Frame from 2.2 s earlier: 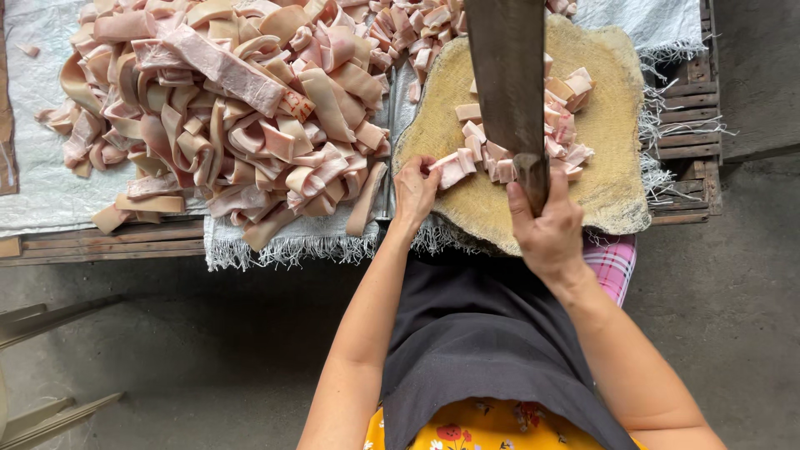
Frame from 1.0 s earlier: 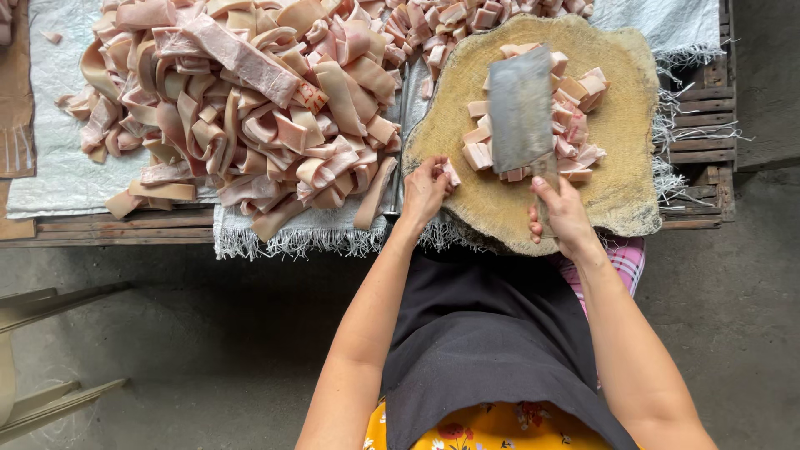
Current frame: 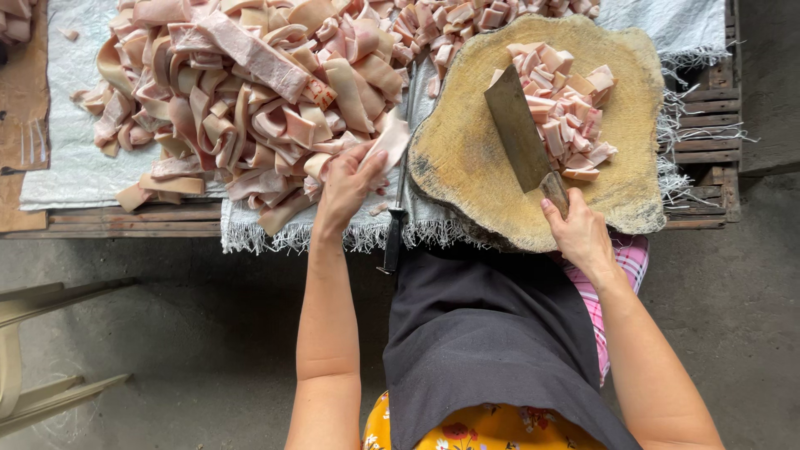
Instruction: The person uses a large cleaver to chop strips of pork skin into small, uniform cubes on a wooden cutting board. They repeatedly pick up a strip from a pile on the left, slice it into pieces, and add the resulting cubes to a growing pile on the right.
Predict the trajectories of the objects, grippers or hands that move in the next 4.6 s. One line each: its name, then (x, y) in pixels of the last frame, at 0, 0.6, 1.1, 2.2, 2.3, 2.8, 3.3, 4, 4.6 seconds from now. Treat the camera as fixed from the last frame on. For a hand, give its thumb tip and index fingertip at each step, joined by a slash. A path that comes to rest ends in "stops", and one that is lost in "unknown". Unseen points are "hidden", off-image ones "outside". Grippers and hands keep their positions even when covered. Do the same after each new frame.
large steel cleaver: (522, 140) (521, 88) (486, 125) (485, 126) (502, 93) (493, 113) (477, 131) (486, 137) (589, 88)
tan and pink pork skin strip: (388, 144) (453, 169) (445, 173) (454, 171) (457, 166) (464, 164) (460, 167) (460, 169) hidden
heap of pork skin cubes: (559, 110) (552, 105) (552, 105) (552, 105) (552, 105) (552, 105) (552, 105) (552, 105) (537, 95)
left hand: (382, 156)/(387, 143) (426, 181)/(417, 177) (422, 181)/(416, 178) (442, 173)/(435, 170) (445, 170)/(439, 168) (445, 169)/(442, 165) (450, 165)/(447, 162) (459, 169)/(454, 161) (518, 113)/(512, 82)
right hand: (544, 201)/(562, 205) (536, 188)/(550, 184) (514, 195)/(530, 190) (512, 196)/(525, 193) (520, 188)/(534, 182) (519, 191)/(531, 185) (506, 199)/(520, 199) (518, 191)/(521, 198) (579, 174)/(584, 184)

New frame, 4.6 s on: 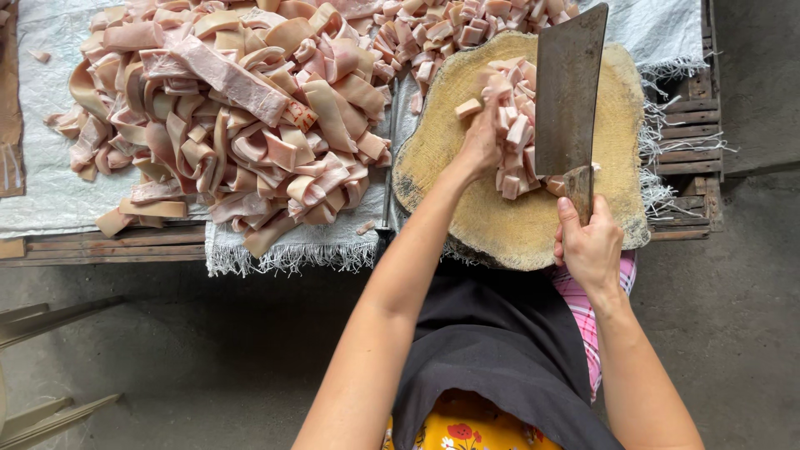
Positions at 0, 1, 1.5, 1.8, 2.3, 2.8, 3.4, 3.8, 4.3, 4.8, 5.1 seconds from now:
large steel cleaver: (569, 112) (504, 157) (504, 156) (503, 157) (503, 152) (506, 152) (488, 108) (464, 147) (457, 153) (455, 161) (501, 109)
flat pink pork skin strip: hidden (335, 152) (425, 191) (450, 178) (440, 185) (445, 182) (436, 180) (430, 184) (433, 180) (446, 185) (444, 182)
narrow pink pork skin strip: hidden (333, 146) (425, 171) (438, 164) (426, 137) (352, 168) stops
heap of pork skin cubes: (515, 125) (538, 134) stops
left hand: (502, 131)/(495, 100) (333, 158)/(346, 159) (421, 181)/(408, 175) (434, 168)/(431, 164) (411, 141)/(405, 144) (447, 212)/(423, 199) (407, 178)/(401, 175) (403, 180)/(399, 175) (412, 179)/(408, 176) (425, 179)/(421, 177) (430, 177)/(425, 176)
right hand: (561, 199)/(566, 207) (528, 216)/(550, 211) (528, 219)/(550, 213) (526, 219)/(544, 216) (522, 218)/(540, 214) (523, 220)/(542, 214) (511, 209)/(527, 200) (494, 208)/(508, 201) (485, 217)/(501, 212) (480, 224)/(499, 217) (512, 205)/(527, 201)

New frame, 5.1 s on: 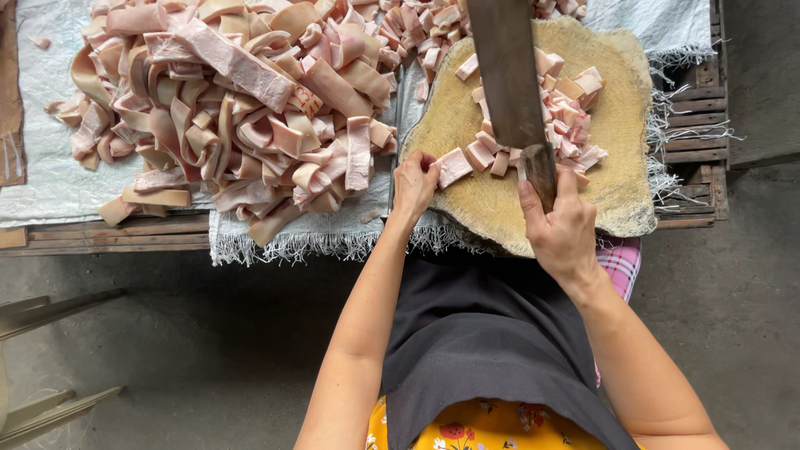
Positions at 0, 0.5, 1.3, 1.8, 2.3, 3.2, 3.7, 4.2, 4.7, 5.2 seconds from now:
large steel cleaver: (512, 90) (468, 152) (453, 140) (460, 168) (524, 139) (464, 146) (470, 111) (528, 90) (518, 94) (491, 122)
narrow pink pork skin strip: (358, 153) (358, 153) (358, 153) (358, 153) (373, 139) (439, 175) (448, 171) stops
left hand: (436, 163)/(431, 162) (429, 163)/(426, 156) (449, 173)/(440, 153) (352, 177)/(324, 164) (366, 140)/(360, 128) (411, 178)/(407, 175) (419, 175)/(415, 174) (430, 168)/(425, 166) (437, 167)/(436, 163) (438, 163)/(437, 162)
right hand: (523, 188)/(537, 184) (501, 214)/(516, 211) (484, 209)/(501, 203) (505, 235)/(518, 227) (547, 202)/(565, 198) (492, 210)/(509, 201) (495, 210)/(513, 201) (523, 195)/(536, 189) (526, 198)/(540, 191) (513, 205)/(526, 198)

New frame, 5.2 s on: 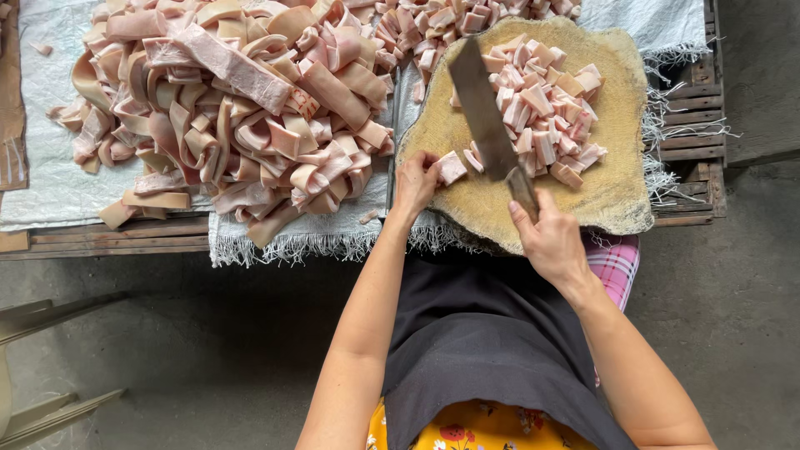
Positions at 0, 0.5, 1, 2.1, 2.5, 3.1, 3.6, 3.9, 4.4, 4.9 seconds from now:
large steel cleaver: (488, 121) (454, 147) (460, 136) (512, 143) (498, 96) (486, 90) (490, 94) (459, 142) (458, 147) (461, 114)
tapered pink pork skin strip: (374, 135) (374, 135) (376, 131) (433, 151) (435, 169) (436, 166) (442, 167) (443, 172) (451, 172) (454, 171)
left hand: (436, 163)/(435, 161) (441, 161)/(436, 155) (364, 151)/(362, 130) (404, 159)/(404, 146) (410, 182)/(402, 175) (420, 180)/(412, 172) (428, 177)/(422, 168) (433, 175)/(428, 168) (440, 172)/(436, 165) (442, 178)/(434, 160)
right hand: (510, 203)/(523, 196) (488, 206)/(504, 201) (495, 218)/(504, 215) (534, 202)/(553, 199) (520, 188)/(534, 176) (507, 184)/(522, 171) (512, 189)/(527, 176) (487, 206)/(504, 197) (488, 210)/(506, 203) (488, 205)/(506, 194)

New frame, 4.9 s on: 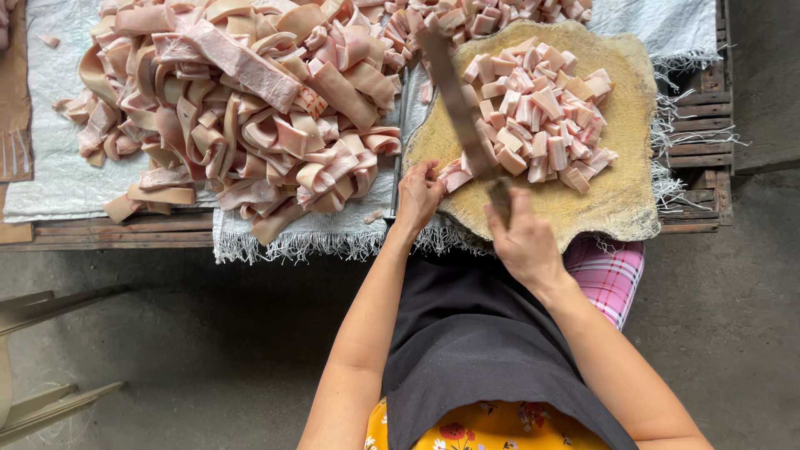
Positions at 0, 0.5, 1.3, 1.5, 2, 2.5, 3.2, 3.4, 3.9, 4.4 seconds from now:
large steel cleaver: (462, 119) (538, 110) (523, 123) (458, 156) (521, 145) (523, 146) (473, 144) (497, 95) (480, 126) (477, 141)
smooth pale pork skin strip: hidden hidden hidden hidden (342, 133) (450, 175) (445, 187) (445, 181) (445, 184) (450, 179)
left hand: (443, 182)/(434, 163) (459, 179)/(433, 147) (385, 135)/(388, 112) (381, 153)/(386, 142) (350, 130)/(347, 132) (421, 184)/(418, 172) (415, 192)/(413, 184) (419, 188)/(417, 180) (424, 185)/(422, 179) (434, 177)/(432, 173)
right hand: (488, 210)/(507, 200) (543, 188)/(548, 194) (530, 208)/(539, 207) (492, 219)/(508, 217) (545, 209)/(563, 204) (542, 213)/(560, 211) (503, 212)/(522, 209) (519, 194)/(533, 192) (510, 203)/(523, 196) (506, 210)/(519, 210)

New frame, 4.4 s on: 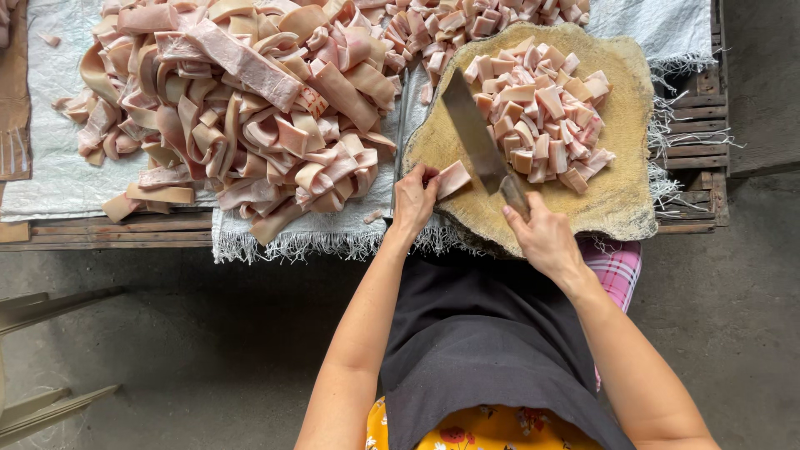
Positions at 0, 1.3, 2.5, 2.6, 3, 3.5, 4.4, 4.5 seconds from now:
large steel cleaver: (479, 141) (487, 117) (507, 143) (504, 141) (513, 86) (483, 104) (467, 143) (476, 139)
ridged pale pork skin strip: (380, 141) (380, 141) (436, 121) (441, 151) (444, 170) (441, 173) (452, 175) (450, 173)
left hand: (436, 176)/(434, 173) (431, 166)/(426, 157) (392, 124)/(393, 121) (414, 162)/(411, 151) (415, 177)/(410, 176) (417, 177)/(414, 174) (435, 171)/(431, 171) (436, 171)/(431, 170)
right hand: (507, 208)/(519, 210) (505, 196)/(514, 200) (532, 207)/(549, 205) (529, 204)/(545, 202) (523, 185)/(539, 178) (511, 191)/(527, 178) (491, 205)/(509, 201) (503, 199)/(515, 201)

